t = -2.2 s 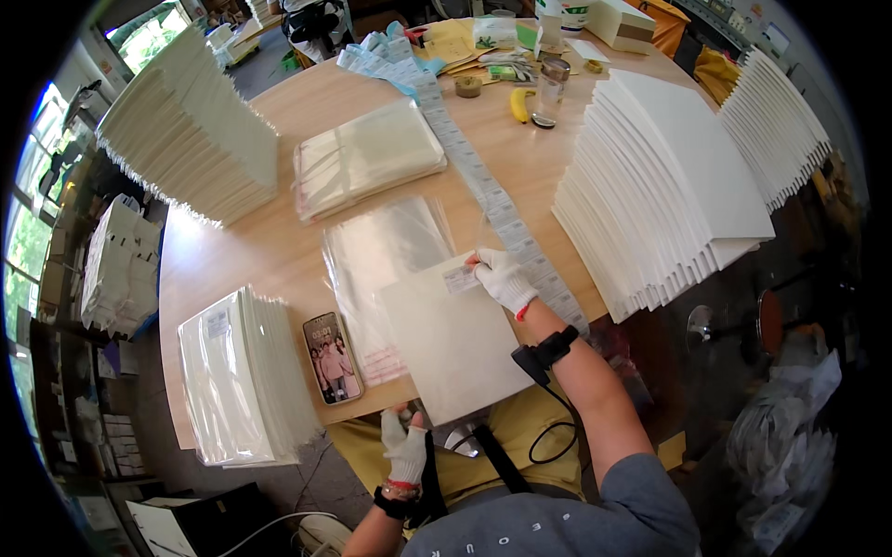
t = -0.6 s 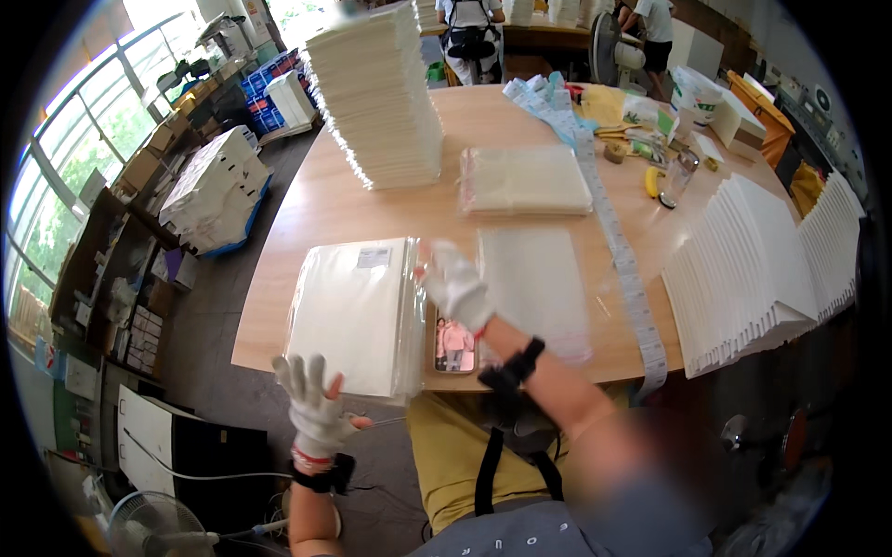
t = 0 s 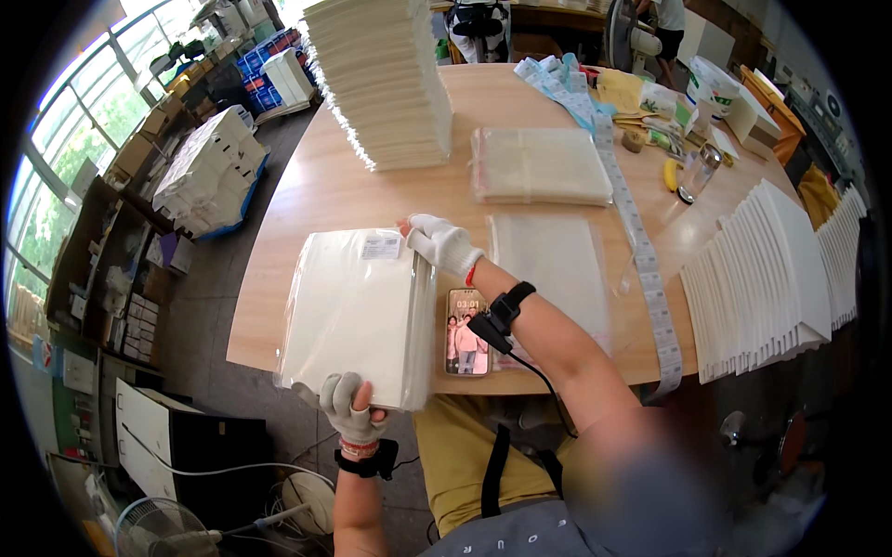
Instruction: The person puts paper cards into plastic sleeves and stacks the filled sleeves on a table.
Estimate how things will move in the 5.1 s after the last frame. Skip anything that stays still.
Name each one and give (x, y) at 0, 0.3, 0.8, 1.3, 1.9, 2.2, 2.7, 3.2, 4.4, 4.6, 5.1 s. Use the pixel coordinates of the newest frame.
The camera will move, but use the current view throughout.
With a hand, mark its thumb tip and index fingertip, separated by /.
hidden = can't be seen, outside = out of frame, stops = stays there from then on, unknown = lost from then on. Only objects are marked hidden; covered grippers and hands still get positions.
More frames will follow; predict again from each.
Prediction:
white paper card: (797, 253) (797, 253) (802, 258) (809, 267) (806, 316) (640, 418) (623, 392) (605, 390) (591, 335) (594, 336) (585, 348)
clear plastic sleeve: (551, 278) (551, 278) (551, 278) (551, 278) (557, 293) (552, 293) (553, 297) (558, 327) (592, 343) (595, 344) (587, 348)
left hand: (382, 413)/(367, 384) (353, 392)/(319, 352) (484, 421)/(490, 400) (591, 383)/(589, 375) (549, 352)/(549, 347) (537, 346)/(536, 344) (540, 364)/(543, 366) (569, 413)/(578, 403) (525, 415)/(526, 414) (524, 406)/(532, 397) (526, 406)/(515, 412)
right hand: (406, 230)/(405, 225) (542, 290)/(533, 276) (808, 323)/(814, 311) (822, 354)/(826, 345) (814, 397)/(813, 379) (703, 429)/(698, 415) (664, 427)/(659, 424) (627, 434)/(625, 438) (707, 444)/(705, 443) (651, 419)/(655, 401) (625, 395)/(630, 396)

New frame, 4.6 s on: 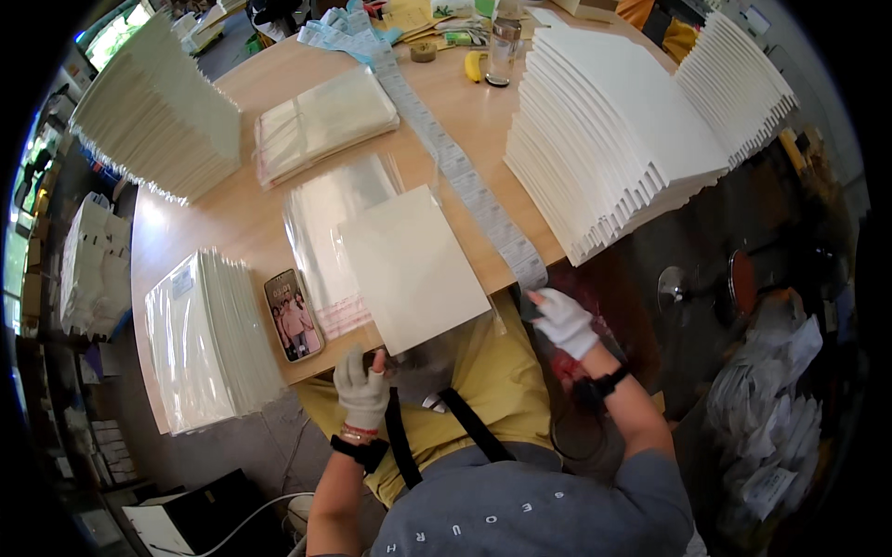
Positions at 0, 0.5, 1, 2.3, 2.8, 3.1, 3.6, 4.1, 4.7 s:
white paper card: (414, 269) (414, 283) (422, 279) (415, 291) (265, 311) (181, 358) (186, 343) stops
white paper card: (648, 100) (648, 100) (648, 100) (648, 100) (648, 100) (648, 100) (648, 100) (653, 89) (526, 243)
clear plastic sleeve: (415, 277) (414, 282) (422, 279) (415, 291) (265, 311) (181, 358) (186, 343) stops
clear plastic sleeve: (329, 231) (329, 231) (329, 231) (329, 231) (329, 231) (329, 231) (329, 231) (329, 231) (354, 237)
small white printed label: hidden hidden hidden (416, 231) (269, 221) (174, 298) (184, 279) stops
left hand: (380, 365)/(377, 355) (389, 362)/(383, 372) (426, 346)/(422, 337) (411, 365)/(408, 354) (241, 418)/(215, 393) (171, 418)/(154, 394) (202, 377)/(183, 347) (200, 389)/(181, 370) (350, 273)/(350, 269)
right hand: (537, 324)/(533, 304) (488, 312)/(496, 310) (547, 287)/(550, 286) (432, 213)/(441, 203) (346, 337)/(327, 315) (215, 375)/(215, 360) (492, 267)/(477, 252) (733, 176)/(706, 171) (612, 291)/(604, 268)

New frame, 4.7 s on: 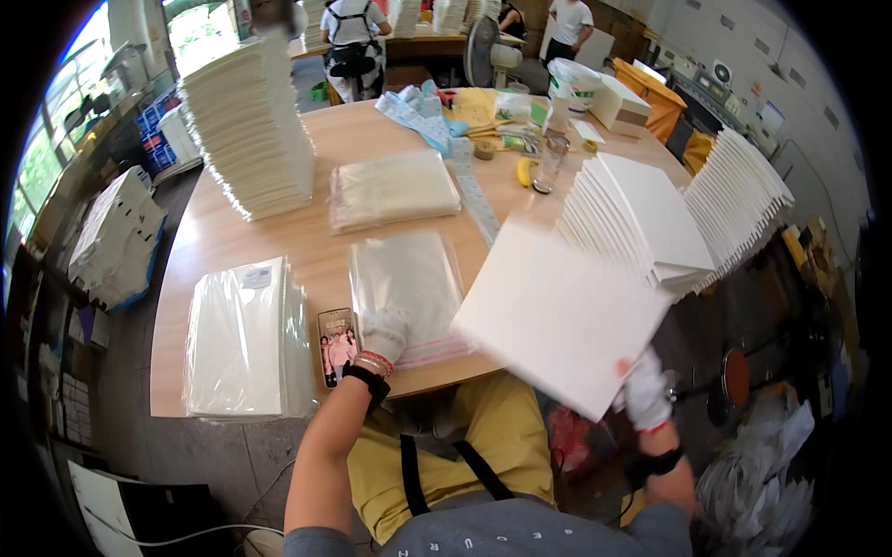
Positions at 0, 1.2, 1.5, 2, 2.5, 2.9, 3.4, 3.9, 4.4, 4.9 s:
white paper card: (560, 315) (460, 347) (442, 321) (446, 323) (445, 329) (448, 332) (441, 344) (441, 344) (441, 344) (442, 354)
clear plastic sleeve: (407, 295) (455, 350) (443, 330) (448, 330) (447, 335) (448, 334) (441, 344) (441, 344) (441, 344) (442, 354)
long strip of sticker labels: (477, 202) (477, 202) (477, 202) (477, 202) (477, 202) (477, 202) (528, 246) (514, 262) (499, 257) (508, 249)
small white printed label: hidden hidden hidden hidden hidden hidden hidden (546, 365) (548, 342) (450, 303)
left hand: (394, 326)/(394, 323) (465, 418)/(466, 407) (451, 404)/(453, 396) (406, 415)/(419, 413) (395, 413)/(392, 402) (412, 414)/(411, 413) (389, 407)/(389, 413) (531, 361)/(523, 369) (535, 359)/(533, 363) (404, 421)/(402, 416)
right hand: (619, 357)/(614, 341) (485, 405)/(483, 402) (477, 379)/(469, 382) (422, 421)/(425, 415) (572, 408)/(572, 403) (512, 384)/(510, 385) (545, 366)/(551, 363) (562, 368)/(555, 360) (554, 344)/(554, 334) (460, 291)/(459, 288)

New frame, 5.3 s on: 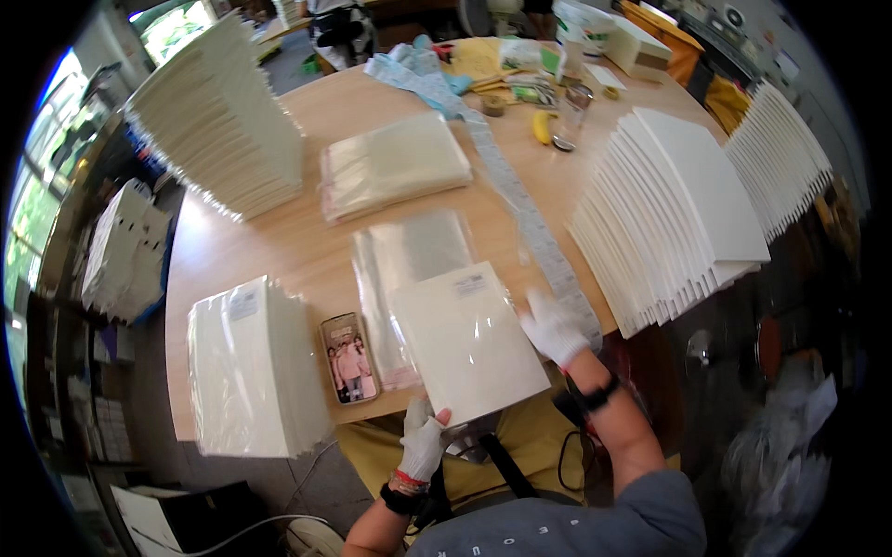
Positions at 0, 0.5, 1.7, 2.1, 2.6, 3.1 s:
white paper card: (468, 343) (234, 352) (232, 364) stops
white paper card: (705, 181) (705, 181) (707, 183) (709, 228) (723, 245) (515, 362)
clear plastic sleeve: (468, 343) (234, 352) (232, 364) stops
clear plastic sleeve: (407, 262) (407, 262) (407, 262) (407, 262) (432, 293) (424, 292)
small white printed label: (470, 285) (243, 270) (237, 303) stops
left hand: (448, 409)/(442, 389) (206, 432)/(194, 402) (331, 468)/(342, 458) (426, 376)/(427, 365) (422, 324)/(417, 321) (410, 324)/(397, 318)
right hand: (523, 314)/(532, 300) (299, 390)/(283, 369) (726, 260)/(727, 239) (723, 350)/(733, 335) (760, 325)/(753, 315) (578, 390)/(570, 388)

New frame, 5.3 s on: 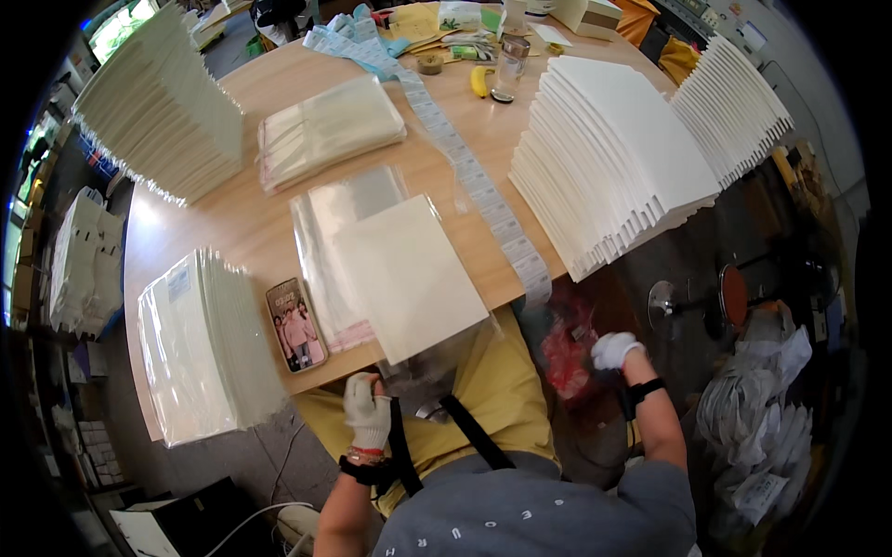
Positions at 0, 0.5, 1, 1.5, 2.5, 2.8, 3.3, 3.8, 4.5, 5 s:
white paper card: (410, 277) (412, 291) (409, 297) (409, 297) (409, 297) (410, 305) (414, 300) (182, 331) (182, 348) (182, 348)
clear plastic sleeve: (413, 285) (412, 290) (409, 297) (409, 297) (409, 297) (410, 305) (414, 300) (182, 331) (182, 348) (182, 348)
long strip of sticker labels: (475, 181) (475, 181) (474, 179) (483, 195) (454, 168) stops
small white printed label: hidden hidden hidden (539, 312) (485, 264) (414, 243) (410, 235) (182, 244) (180, 278) (180, 278)
left hand: (380, 382)/(375, 375) (384, 382)/(381, 382) (376, 374)/(378, 377) (515, 315)/(509, 324) (511, 311)/(508, 314) (378, 384)/(366, 375) (400, 369)/(393, 350) (164, 426)/(148, 400) (179, 390)/(165, 360) (346, 372)/(352, 352)
right hand: (599, 358)/(602, 360) (495, 334)/(494, 332) (523, 310)/(532, 302) (554, 320)/(554, 313) (505, 254)/(499, 249) (429, 227)/(428, 229) (468, 252)/(476, 243) (249, 360)/(234, 343) (559, 265)/(543, 257) (725, 192)/(700, 187)

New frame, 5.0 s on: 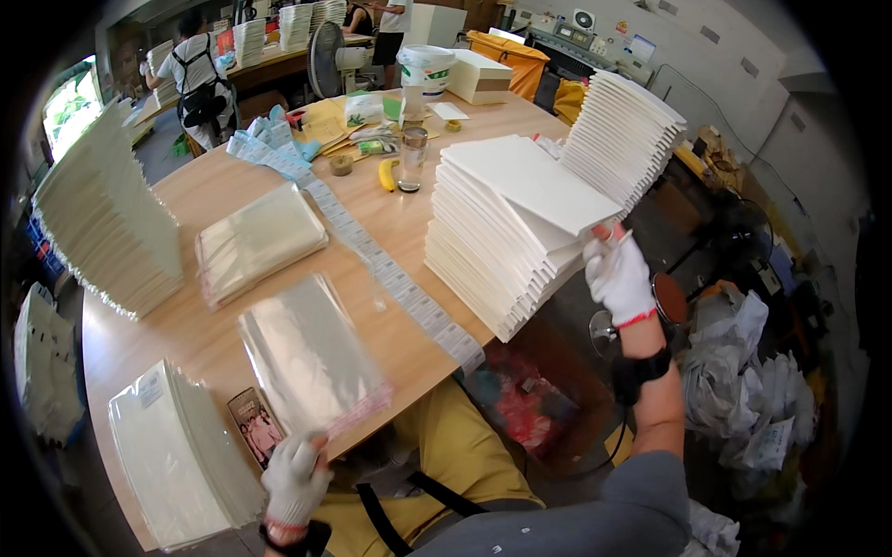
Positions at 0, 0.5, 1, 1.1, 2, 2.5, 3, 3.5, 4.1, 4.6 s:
white paper card: (532, 181) (505, 267) (419, 401) (418, 398) (402, 419) (357, 363) (361, 365) (359, 371) (366, 387) (370, 394)
clear plastic sleeve: (314, 355) (313, 363) (305, 361) (308, 357) (337, 384) (360, 369) (362, 375) (363, 379) (367, 386) (370, 394)
left hand: (319, 462)/(320, 444) (341, 408)/(334, 404) (315, 398)/(308, 392) (313, 403)/(306, 406) (407, 451)/(407, 437) (407, 445)/(407, 437) (368, 462)/(374, 455) (360, 469)/(361, 467) (359, 465)/(353, 468) (350, 463)/(340, 458)
right hand: (622, 221)/(598, 225) (583, 318)/(574, 298) (488, 409)/(479, 407) (486, 412)/(482, 412) (465, 452)/(460, 452) (410, 407)/(407, 412) (378, 463)/(378, 457) (546, 385)/(545, 377) (445, 402)/(445, 400) (486, 364)/(495, 357)

